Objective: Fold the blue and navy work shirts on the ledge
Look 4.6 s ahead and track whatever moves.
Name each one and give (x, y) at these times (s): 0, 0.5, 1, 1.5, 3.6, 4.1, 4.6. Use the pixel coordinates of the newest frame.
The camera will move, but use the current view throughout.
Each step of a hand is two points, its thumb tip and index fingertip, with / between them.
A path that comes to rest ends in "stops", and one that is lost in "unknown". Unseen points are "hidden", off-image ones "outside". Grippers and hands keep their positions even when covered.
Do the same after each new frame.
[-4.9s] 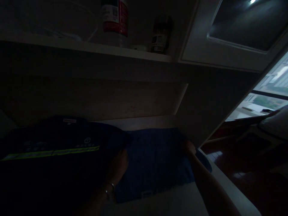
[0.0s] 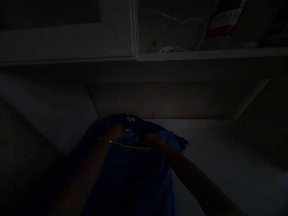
blue work shirt with yellow stripe: (128, 171) (128, 166) (125, 181) (125, 181) hidden (177, 202) (188, 204)
left hand: (125, 130)/(124, 129) (121, 115)/(119, 111) (122, 161)/(124, 151) (107, 202)/(108, 191) outside/(181, 208) unknown
right hand: (142, 139)/(143, 136) (146, 120)/(147, 121) (151, 172)/(148, 160) (166, 203)/(159, 192) unknown

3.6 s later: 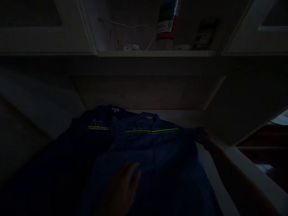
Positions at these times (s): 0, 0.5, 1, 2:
blue work shirt with yellow stripe: hidden (149, 174) (155, 172) (152, 167)

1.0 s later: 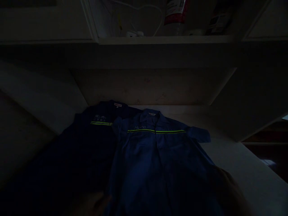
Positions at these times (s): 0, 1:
blue work shirt with yellow stripe: (158, 167) (155, 162)
left hand: (110, 184)/(108, 199) (114, 123)/(112, 126)
right hand: (209, 176)/(209, 167) (173, 162)/(171, 157)

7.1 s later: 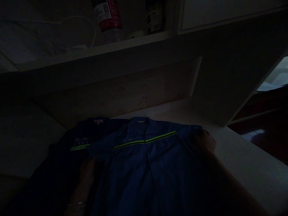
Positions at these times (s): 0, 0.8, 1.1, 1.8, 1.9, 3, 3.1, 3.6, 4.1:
blue work shirt with yellow stripe: (149, 171) (152, 169) (155, 169) (153, 168) (153, 168) (153, 165) (152, 164) (151, 166) (147, 161)
right hand: (197, 133)/(199, 131) (201, 138)/(204, 136) (198, 145)/(197, 141) unknown

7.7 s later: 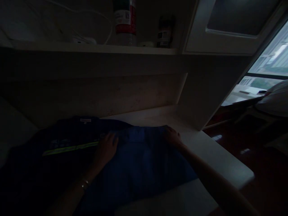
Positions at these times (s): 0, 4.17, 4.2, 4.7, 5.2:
blue work shirt with yellow stripe: (142, 163) (177, 130) stops
navy work shirt with yellow stripe: (65, 168) hidden hidden (126, 184) (123, 181)

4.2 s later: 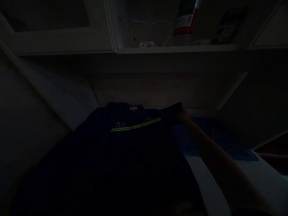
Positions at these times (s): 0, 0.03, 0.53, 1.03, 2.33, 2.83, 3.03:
navy work shirt with yellow stripe: hidden hidden (150, 163) (146, 162) (144, 163) (146, 165) (146, 165)

